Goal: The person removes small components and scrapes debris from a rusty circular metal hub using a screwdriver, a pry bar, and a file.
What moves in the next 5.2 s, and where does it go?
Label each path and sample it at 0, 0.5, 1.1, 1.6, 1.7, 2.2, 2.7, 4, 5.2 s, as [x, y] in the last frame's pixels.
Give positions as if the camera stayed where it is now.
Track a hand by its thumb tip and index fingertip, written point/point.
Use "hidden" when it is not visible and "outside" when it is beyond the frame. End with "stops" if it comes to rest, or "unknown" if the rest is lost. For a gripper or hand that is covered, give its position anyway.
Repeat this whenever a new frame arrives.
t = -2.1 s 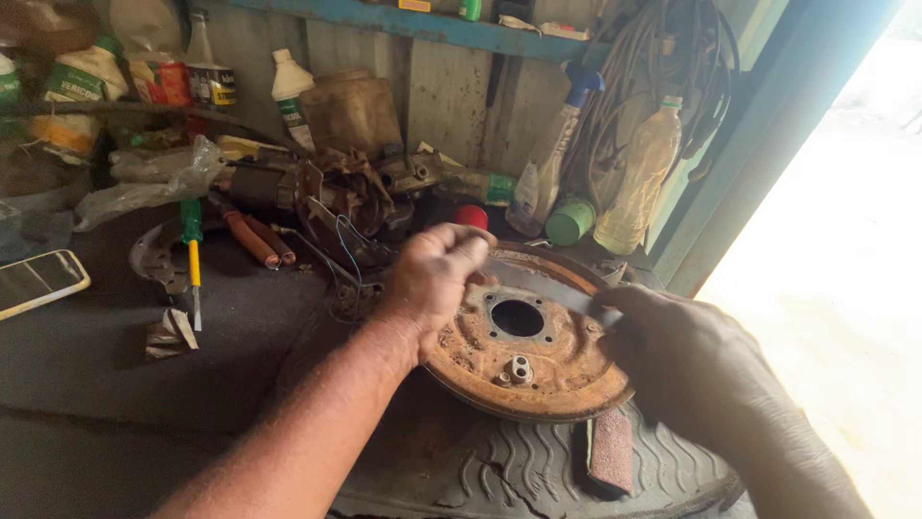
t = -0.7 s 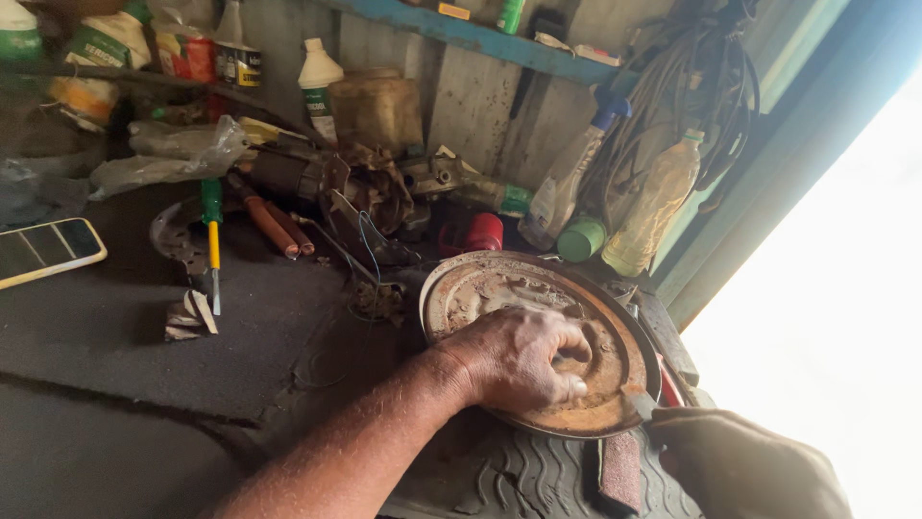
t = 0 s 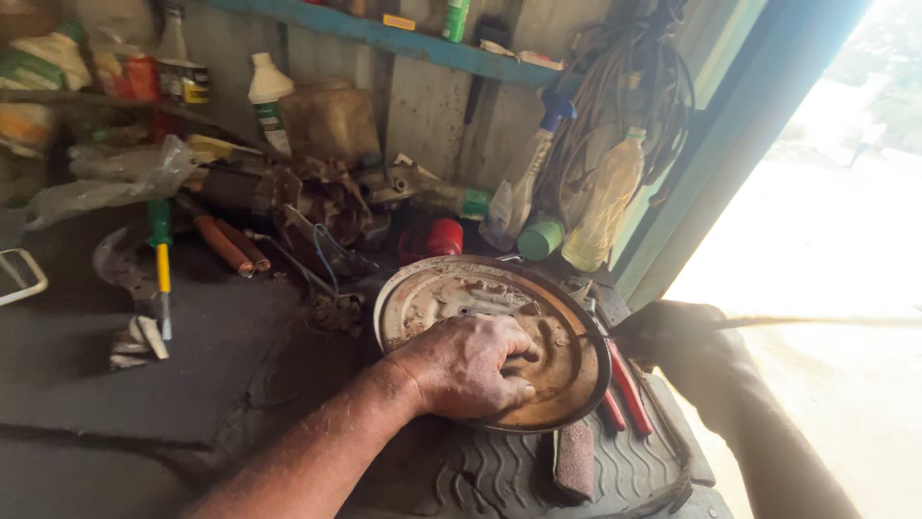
long flat metal blade: [749, 321] [705, 293] [616, 311] [659, 363] [661, 347] [685, 409] [697, 394] [700, 391] [720, 354]
left hand: [526, 392]/[531, 358] [550, 367]/[536, 333] [526, 354]/[513, 362] [572, 405]/[547, 389] [565, 395]/[538, 374] [554, 410]/[523, 387] [535, 444]/[552, 391] [542, 359]/[536, 324] [453, 309]/[442, 299]
right hand: [628, 337]/[617, 335] [629, 354]/[620, 337] [653, 313]/[677, 284] [655, 327]/[665, 304] [654, 331]/[664, 295] [653, 398]/[618, 365] [658, 384]/[616, 369] [641, 403]/[598, 378] [618, 347]/[594, 346]

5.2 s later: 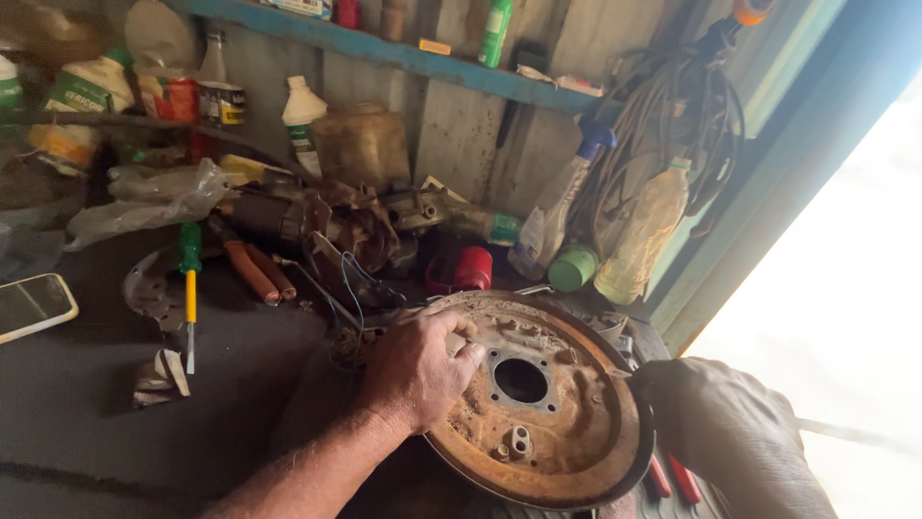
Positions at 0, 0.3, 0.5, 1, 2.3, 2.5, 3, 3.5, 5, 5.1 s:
rusty round metal backing plate: [524, 392] [523, 391] [523, 391] [527, 392] [509, 423] [507, 424] [504, 421] [514, 424] [491, 443] [500, 427]
long flat metal blade: [785, 421] [792, 416] [794, 419] [771, 407] [755, 439] [764, 451] [762, 454] [786, 429] [773, 463] [800, 461]
left hand: [480, 349]/[467, 337] [477, 345]/[466, 334] [475, 338]/[466, 321] [471, 347]/[461, 325] [430, 311]/[437, 313] [435, 319]/[439, 318] [432, 317]/[437, 317] [509, 384]/[493, 332] outside/[576, 460] outside/[573, 456]
right hand: [663, 401]/[634, 397] [646, 401]/[644, 407] [660, 410]/[633, 397] [646, 409]/[646, 404] [668, 390]/[666, 401] [650, 412]/[648, 421] [659, 438]/[644, 442] [677, 437]/[656, 437] [623, 426]/[606, 415] [639, 418]/[629, 430]

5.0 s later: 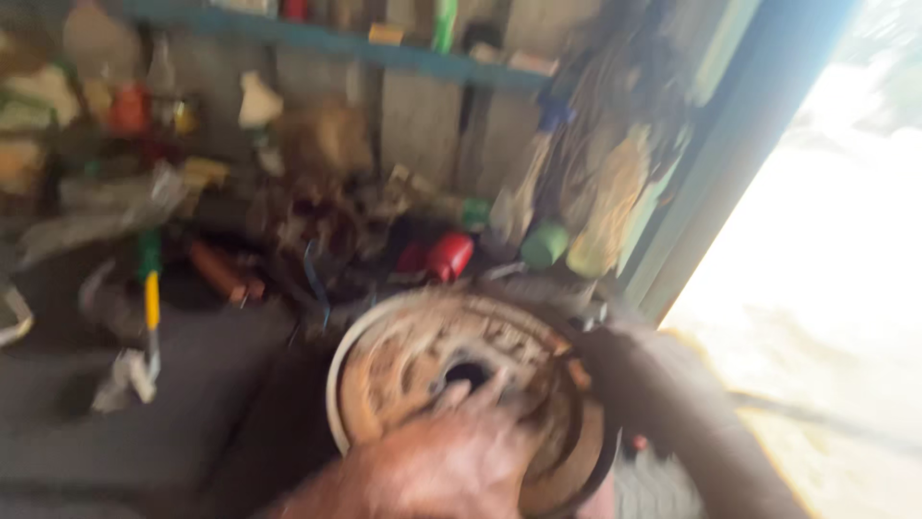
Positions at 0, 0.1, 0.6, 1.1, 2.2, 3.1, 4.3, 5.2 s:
rusty round metal backing plate: [470, 395] [477, 379] [504, 370] [491, 347] [486, 358] [478, 365] [469, 366] [458, 379]
long flat metal blade: [742, 399] [769, 396] [804, 382] [765, 399] [789, 399] [799, 416] [787, 433] [763, 408]
left hand: [536, 517]/[555, 408] outside/[551, 404] outside/[535, 425] [509, 479]/[548, 357] [502, 499]/[536, 383] [512, 504]/[554, 369] [491, 511]/[534, 372] outside/[533, 388]
right hand: [598, 373]/[583, 363] [614, 364]/[606, 377] [603, 332]/[598, 301] [603, 340]/[594, 327] [605, 345]/[604, 344] [624, 375]/[627, 388] [612, 385]/[598, 386] [589, 358]/[574, 342]

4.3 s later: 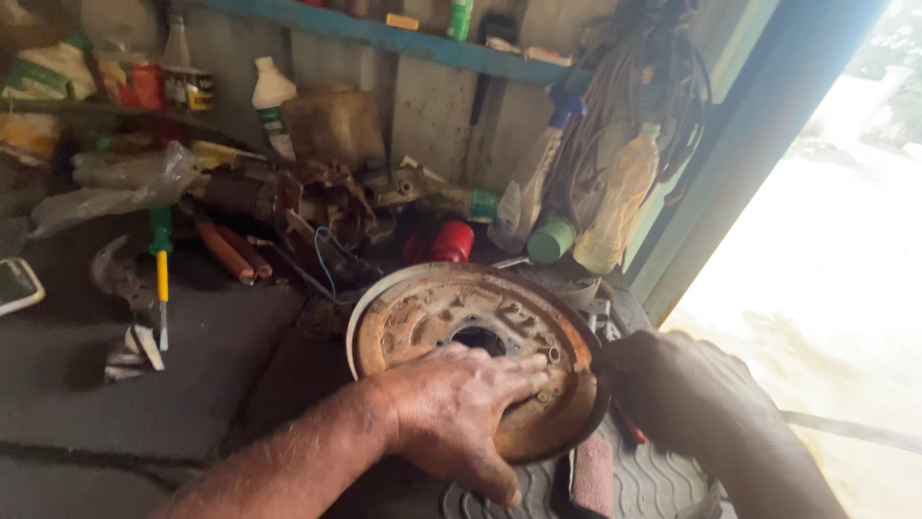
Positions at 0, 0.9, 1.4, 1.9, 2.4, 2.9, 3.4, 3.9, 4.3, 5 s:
long flat metal blade: [778, 417] [756, 394] [751, 386] [748, 382] [744, 386] [762, 405] [750, 380] [695, 350] [656, 328] [608, 349]
left hand: [501, 492]/[538, 364] [499, 500]/[538, 379] [494, 500]/[540, 371] [507, 487]/[536, 386] [509, 497]/[528, 402] [500, 492]/[537, 364] [500, 502]/[527, 394] [505, 501]/[542, 369] [504, 493]/[537, 364] [579, 417]/[569, 419]
right hand: [613, 376]/[600, 379] [591, 351]/[575, 337] [606, 362]/[588, 368] [618, 358]/[611, 369] [585, 341]/[571, 332] [625, 391]/[619, 407] [616, 364]/[613, 381] [699, 281]/[688, 263] [642, 314]/[623, 304] [652, 269]/[646, 242]

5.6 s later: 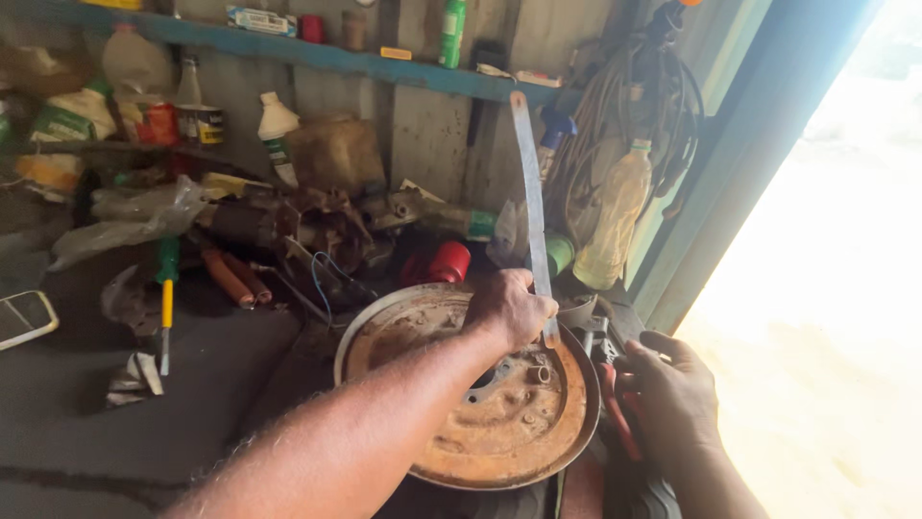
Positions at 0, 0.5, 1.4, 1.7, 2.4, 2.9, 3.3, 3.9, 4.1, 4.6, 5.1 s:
long flat metal blade: [534, 223] [540, 230] [520, 243] [541, 244] [585, 255] [587, 287] [597, 286] [602, 303] [620, 286] [599, 291] [629, 308]
left hand: [550, 303]/[543, 298] [557, 316]/[552, 317] [560, 320]/[557, 321] [571, 331]/[575, 332] [588, 356]/[594, 357] [587, 389]/[596, 389] [593, 392]/[603, 392] [580, 413]/[591, 410] [584, 408]/[587, 404] [561, 431]/[571, 424] [566, 440]/[583, 429]
right hand: [635, 345]/[640, 337] [594, 340]/[593, 334] [577, 337]/[565, 347] [576, 340]/[559, 331] [582, 340]/[567, 332] [585, 336]/[567, 329] [581, 339]/[565, 335] [581, 344]/[569, 336] [584, 340]/[561, 344] [571, 353]/[564, 345] [561, 361]/[558, 332]

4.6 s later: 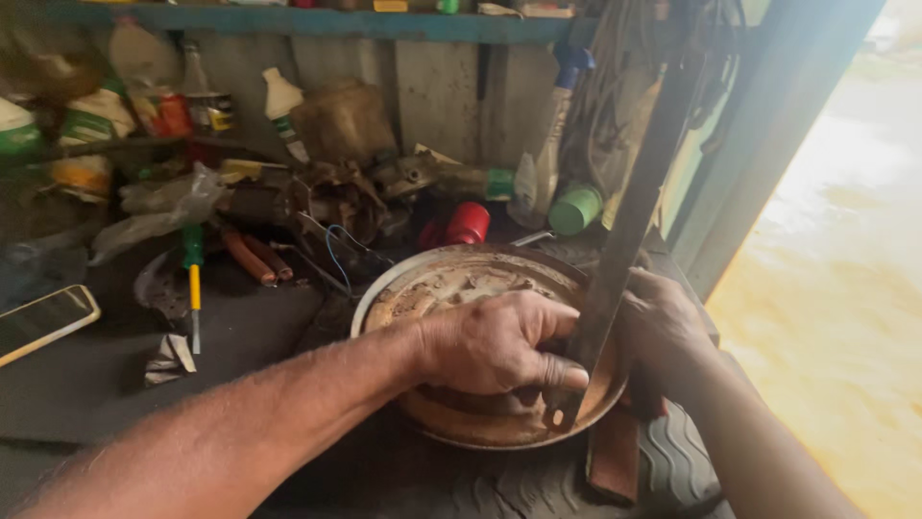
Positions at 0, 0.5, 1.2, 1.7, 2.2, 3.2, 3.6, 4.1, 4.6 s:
long flat metal blade: [627, 238] [662, 252] [561, 258] [572, 263] [567, 233] [561, 230] [648, 147] [713, 260] [681, 256]
left hand: [592, 388]/[602, 381] [596, 397]/[615, 386] [521, 396]/[534, 386] [550, 388]/[563, 381] [553, 386]/[556, 375] [525, 368]/[541, 364] [514, 274]/[510, 275] [480, 295]/[463, 260] [465, 321]/[452, 303]
right hand: [603, 311]/[595, 303] [592, 319]/[588, 290] [610, 299]/[596, 289] [612, 298]/[593, 288] [612, 297]/[599, 284] [605, 291]/[588, 280] [612, 268]/[608, 251] [718, 246]/[711, 221] [649, 267]/[644, 263]

